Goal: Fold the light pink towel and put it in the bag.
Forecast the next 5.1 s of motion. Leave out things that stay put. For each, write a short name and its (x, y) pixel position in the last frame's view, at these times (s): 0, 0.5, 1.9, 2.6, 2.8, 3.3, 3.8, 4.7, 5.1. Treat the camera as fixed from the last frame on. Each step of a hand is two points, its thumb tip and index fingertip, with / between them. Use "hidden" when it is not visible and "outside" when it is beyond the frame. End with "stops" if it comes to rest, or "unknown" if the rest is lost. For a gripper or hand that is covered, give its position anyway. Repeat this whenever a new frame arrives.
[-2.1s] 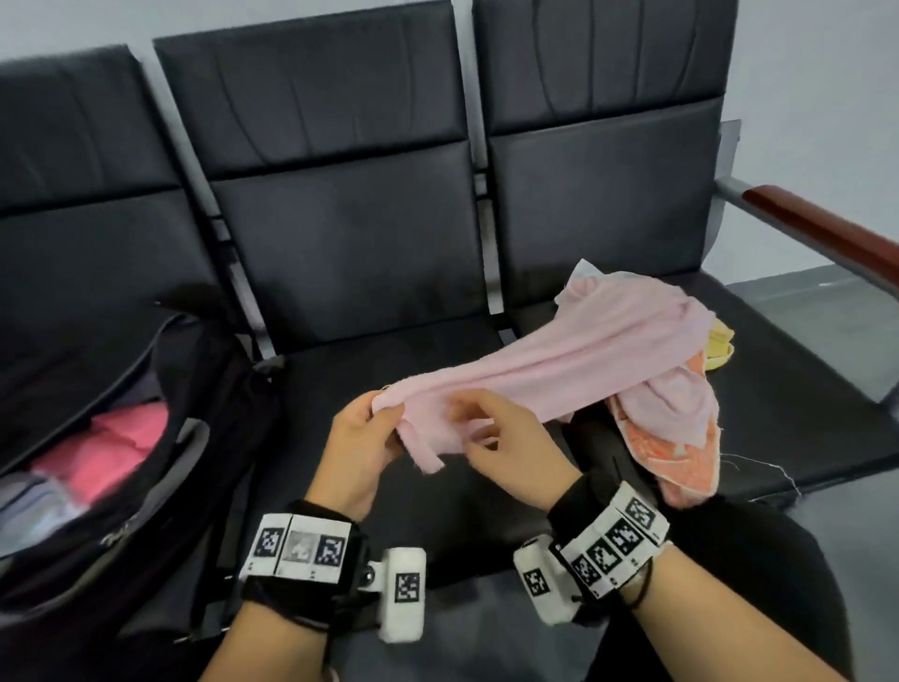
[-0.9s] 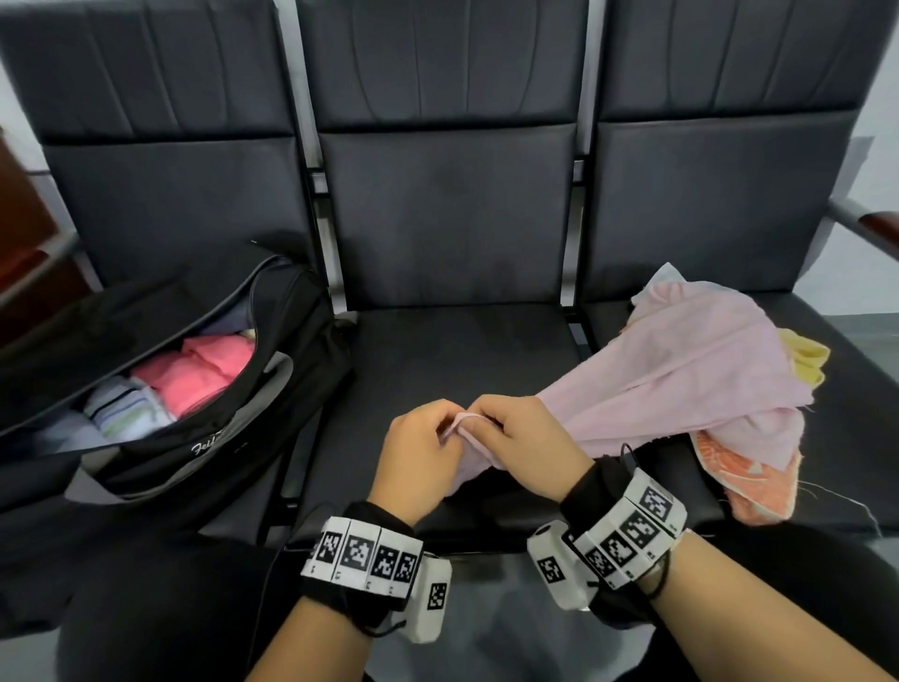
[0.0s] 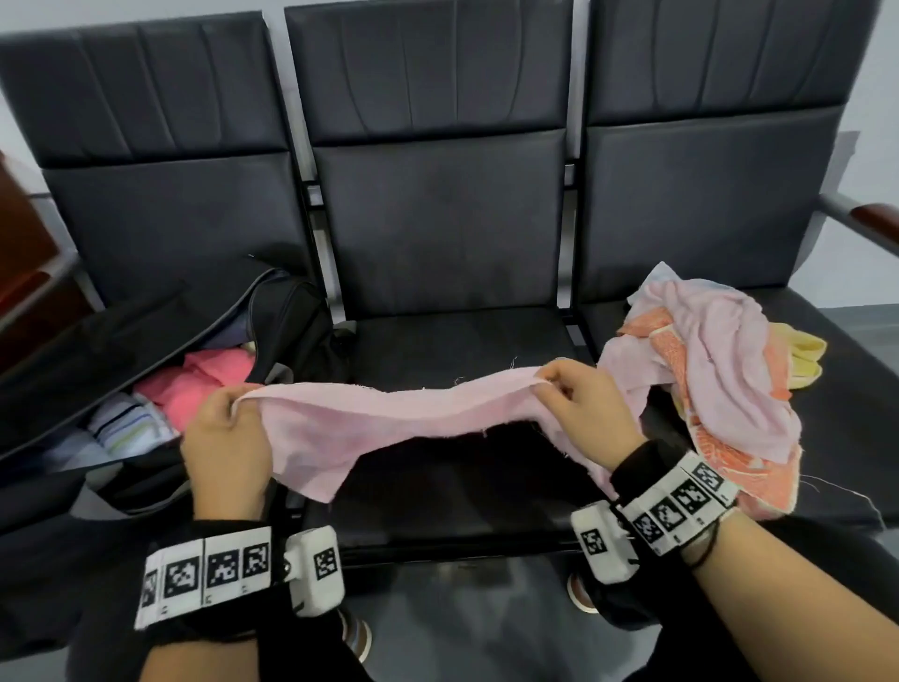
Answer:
light pink towel: (442, 411) (545, 404) (464, 467) (461, 484) (461, 486) (443, 471) (406, 441) (435, 347) (449, 402)
left hand: (248, 405)/(263, 389) (481, 439)/(482, 430) (422, 400)/(443, 381) (451, 409)/(456, 402) (447, 421)/(463, 406) (412, 403)/(428, 391) (309, 361)/(323, 343) (148, 254)/(163, 228) (253, 280)/(265, 270)
right hand: (535, 384)/(534, 389) (476, 426)/(476, 442) (504, 421)/(466, 412) (442, 418)/(451, 414) (439, 416)/(458, 420) (472, 461)/(484, 464) (522, 450)/(516, 442) (633, 221)/(633, 199) (601, 239)/(603, 242)

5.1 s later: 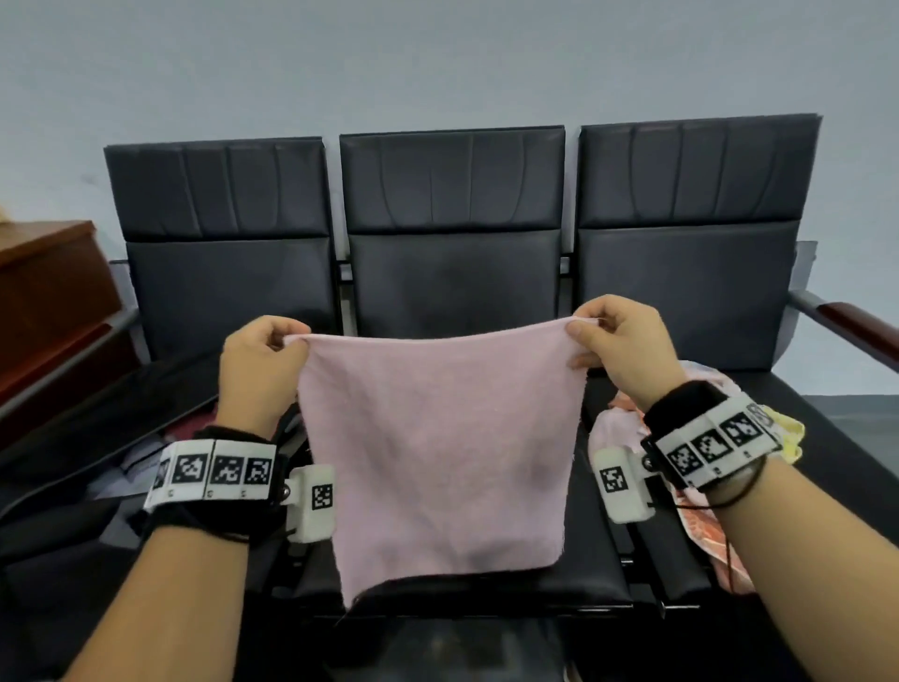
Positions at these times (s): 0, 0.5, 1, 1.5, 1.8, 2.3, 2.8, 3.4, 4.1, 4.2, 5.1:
light pink towel: (447, 450) (441, 355) (453, 539) (457, 528) (453, 523) (458, 529) (482, 516) (443, 517) (444, 509) (444, 506) (452, 508)
left hand: (299, 342)/(310, 334) (290, 337)/(301, 330) (324, 529)/(333, 524) (349, 491)/(359, 487) (356, 481)/(364, 476) (355, 535)/(365, 529) (390, 515)/(400, 504) (415, 527)/(411, 501) (433, 552)/(440, 538) (443, 570)/(444, 545) (414, 542)/(418, 531)
right hand: (574, 325)/(574, 327) (579, 335)/(575, 332) (568, 490)/(571, 496) (549, 458)/(549, 459) (538, 451)/(539, 453) (549, 513)/(563, 518) (554, 482)/(547, 475) (461, 514)/(457, 496) (490, 570)/(467, 561) (486, 558)/(467, 551) (490, 527)/(486, 518)

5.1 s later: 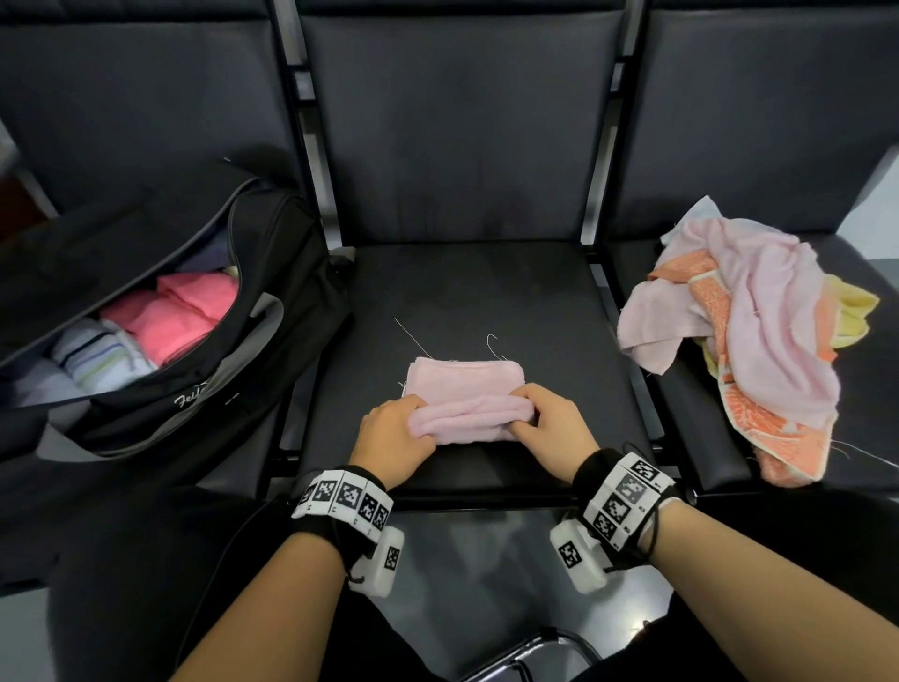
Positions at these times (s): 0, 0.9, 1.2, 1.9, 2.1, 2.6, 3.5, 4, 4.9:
light pink towel: (468, 402) (474, 425) (476, 429) (502, 435) (499, 403) (327, 332) outside (54, 355) outside
black duffel bag: (152, 368) (152, 368) (152, 368) (152, 368) (152, 368) (152, 368) (212, 369) (158, 367) (98, 368)
left hand: (425, 439)/(429, 427) (423, 413)/(420, 417) (424, 418)/(418, 423) (507, 444)/(504, 412) (504, 397)/(500, 376) (321, 330)/(312, 302) outside outside outside
right hand: (514, 422)/(509, 413) (513, 406)/(523, 374) (508, 410)/(515, 409) (506, 413)/(496, 389) (512, 369)/(522, 297) (336, 335)/(328, 303) (15, 402)/(9, 390) (75, 349)/(89, 345) outside

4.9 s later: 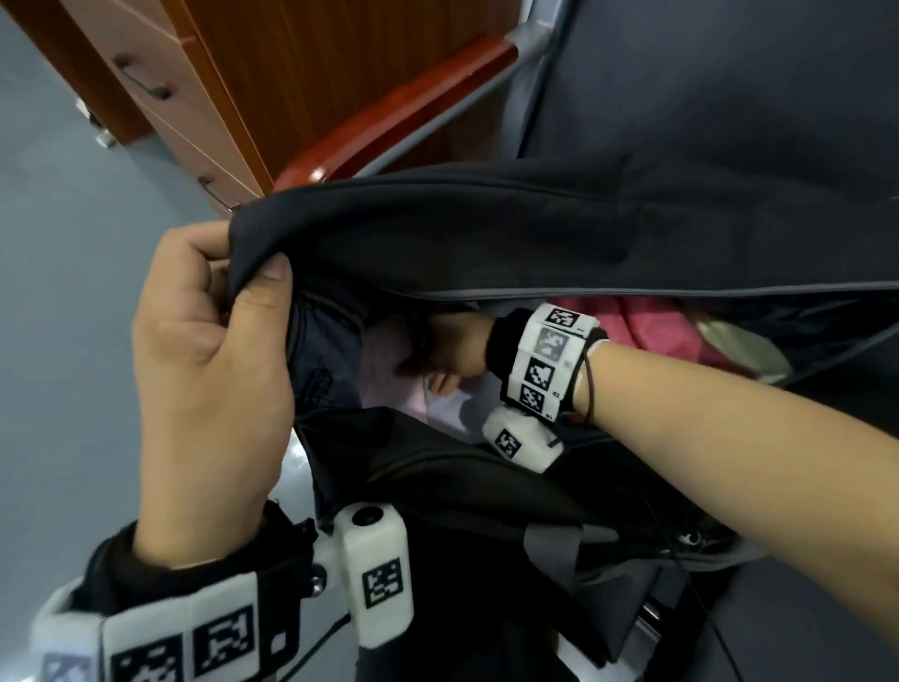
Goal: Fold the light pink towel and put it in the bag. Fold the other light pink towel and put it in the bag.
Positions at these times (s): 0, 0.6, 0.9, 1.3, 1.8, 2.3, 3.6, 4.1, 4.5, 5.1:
black duffel bag: (548, 387) (561, 384) (569, 385) (433, 254) stops
left hand: (265, 239)/(271, 230) (281, 252)/(284, 236) (393, 334)/(319, 245) outside outside outside outside outside outside outside
right hand: (397, 373)/(415, 364) (421, 362)/(423, 349) (581, 396)/(564, 342) outside outside outside outside outside outside outside

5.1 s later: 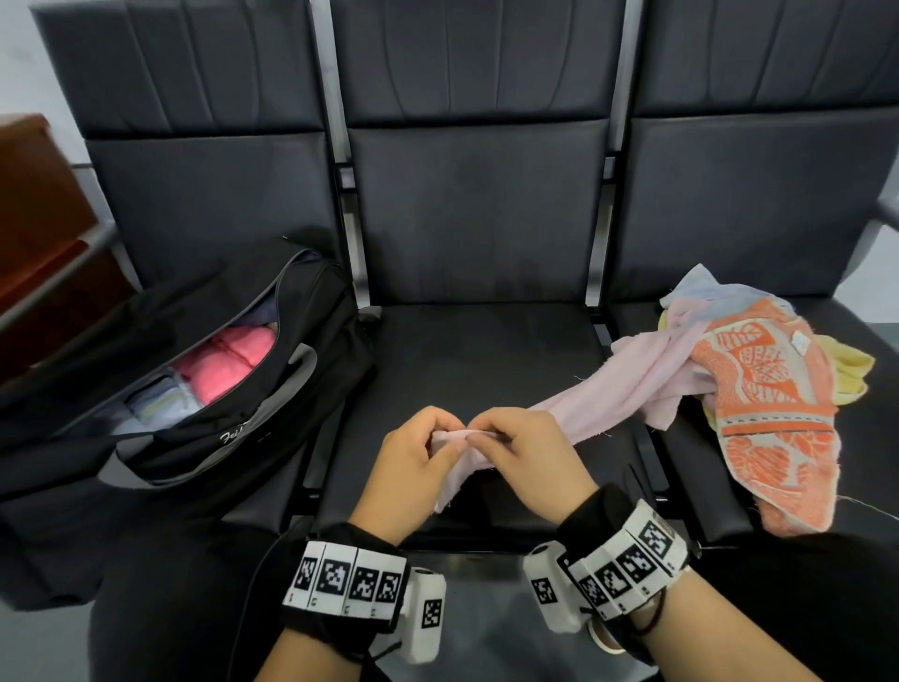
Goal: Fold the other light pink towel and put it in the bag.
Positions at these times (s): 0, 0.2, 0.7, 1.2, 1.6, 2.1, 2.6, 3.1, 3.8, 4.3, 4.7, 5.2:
light pink towel: (604, 394) (577, 406) (460, 442) (505, 464) (487, 448) (452, 472) (466, 452) (471, 479) (464, 499) (432, 458) (403, 424) (447, 384)
left hand: (463, 439)/(466, 441) (410, 413)/(412, 418) (295, 392)/(302, 387) (495, 453)/(504, 430) (428, 400)/(434, 409) (284, 338)/(291, 337) (357, 294)/(363, 293) (473, 408)/(476, 381) (479, 420)/(489, 401) (387, 362)/(404, 343) (279, 315)/(291, 294) (223, 266)/(238, 243)
right hand: (469, 434)/(464, 443) (487, 430)/(484, 432) (528, 421)/(541, 432) (494, 435)/(490, 448) (521, 446)/(521, 451) (569, 429)/(570, 439) (586, 362)/(572, 357) (503, 422)/(497, 422) (478, 412)/(480, 420) (519, 487)/(530, 484) (556, 412)/(562, 411) (620, 299)/(628, 297)

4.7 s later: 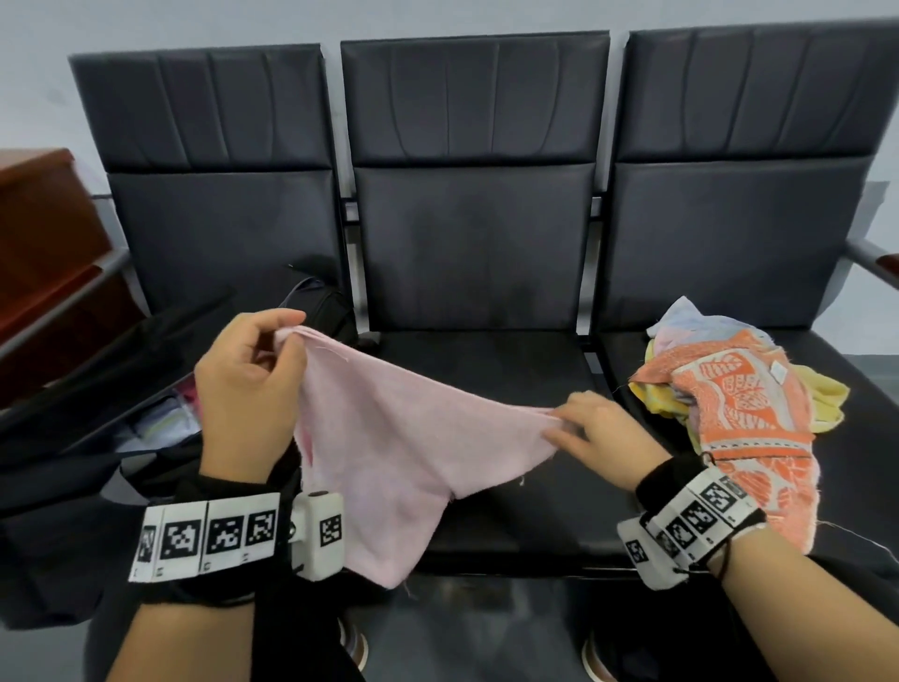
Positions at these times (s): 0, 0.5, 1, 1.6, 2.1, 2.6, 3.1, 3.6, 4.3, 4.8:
light pink towel: (400, 443) (443, 406) (474, 410) (475, 288) (470, 492) (476, 479) (475, 481) (512, 481) (451, 479) (447, 479)
left hand: (290, 338)/(301, 318) (243, 293)/(257, 273) (229, 262)/(246, 240) (292, 257)/(303, 249) (329, 485)/(336, 482) (363, 426)/(372, 422) (365, 469)/(370, 459) (396, 482)/(410, 478) (425, 481)/(417, 452) (390, 486)/(406, 462)
right hand: (545, 433)/(551, 432) (601, 328)/(607, 325) (713, 264)/(715, 240) (664, 244)/(667, 220) (604, 468)/(599, 458) (590, 424)/(587, 411) (576, 464)/(585, 459) (609, 453)/(609, 455) (471, 469)/(466, 441) (484, 530)/(465, 517)

